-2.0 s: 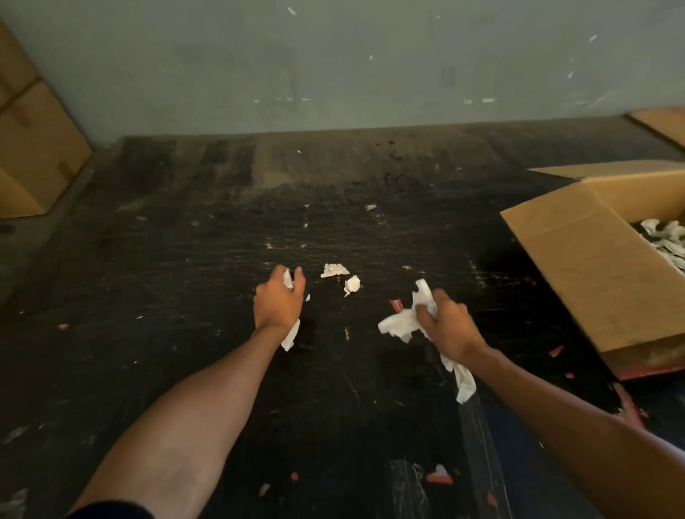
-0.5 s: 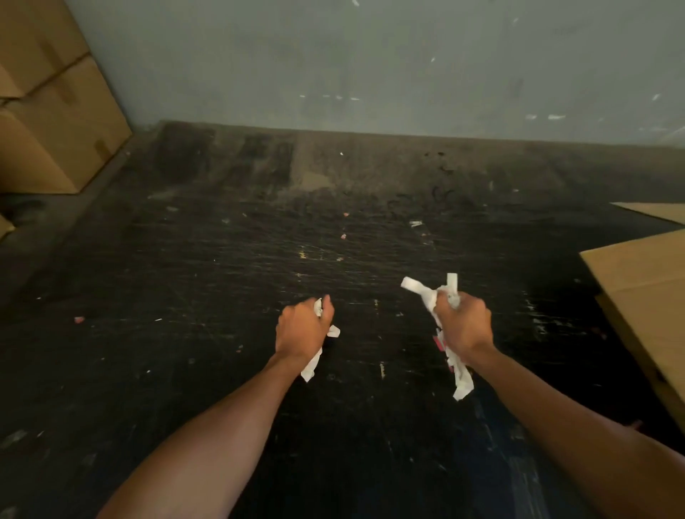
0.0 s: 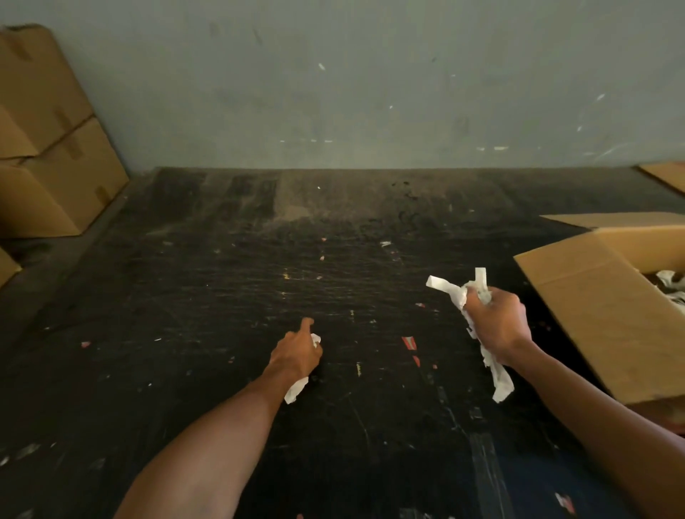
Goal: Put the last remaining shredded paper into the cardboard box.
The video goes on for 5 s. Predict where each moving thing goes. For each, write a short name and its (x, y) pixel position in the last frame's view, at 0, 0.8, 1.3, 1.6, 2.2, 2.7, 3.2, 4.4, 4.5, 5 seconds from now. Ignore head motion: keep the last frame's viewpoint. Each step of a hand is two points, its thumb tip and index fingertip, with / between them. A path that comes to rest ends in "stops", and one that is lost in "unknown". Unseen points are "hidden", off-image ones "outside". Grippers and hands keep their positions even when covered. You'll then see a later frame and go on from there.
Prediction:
small bunch of white shredded paper: (303, 372) (458, 328) outside outside outside outside hidden hidden hidden hidden
bunch of long white paper strips: (475, 319) outside outside outside outside outside hidden hidden hidden hidden
left hand: (318, 346)/(312, 322) (489, 283)/(474, 294) outside outside outside outside outside/(653, 263) outside/(674, 311) outside/(676, 312) outside
right hand: (467, 285)/(465, 301) outside outside outside outside outside outside outside outside outside

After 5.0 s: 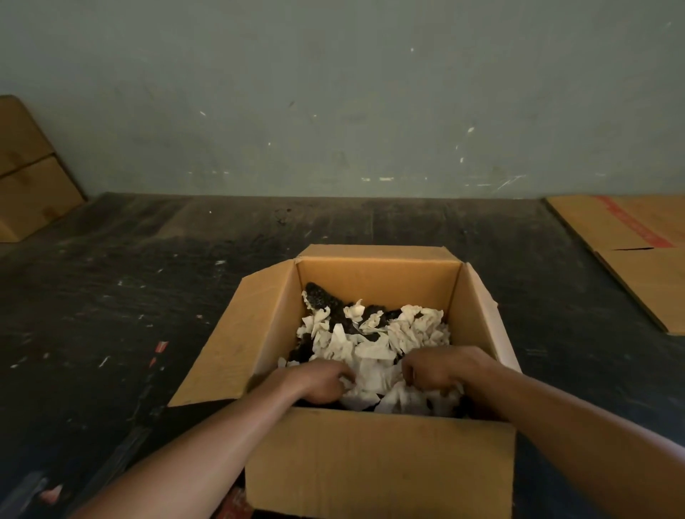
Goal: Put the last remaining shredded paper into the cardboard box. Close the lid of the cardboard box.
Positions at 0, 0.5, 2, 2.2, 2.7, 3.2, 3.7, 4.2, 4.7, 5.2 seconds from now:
cardboard box with red print: (377, 375) (377, 375) (370, 386) (361, 383) (371, 394) (376, 385) (375, 383) (377, 363) (381, 354) (383, 354)
left hand: (339, 384)/(352, 376) (336, 370)/(340, 371) (244, 391)/(182, 396) (207, 401)/(194, 409) (239, 391)/(227, 339) (335, 457)/(334, 403) (261, 358)/(291, 360) (254, 301)/(256, 296) (306, 319)/(277, 298) (308, 320)/(275, 298)
right hand: (419, 381)/(414, 385) (399, 401)/(382, 400) (499, 330)/(510, 279) (400, 384)/(412, 336) (374, 437)/(392, 397) (528, 483)/(479, 404) (506, 470)/(484, 416) (472, 370)/(494, 320) (445, 252)/(461, 247) (453, 215)/(464, 204)

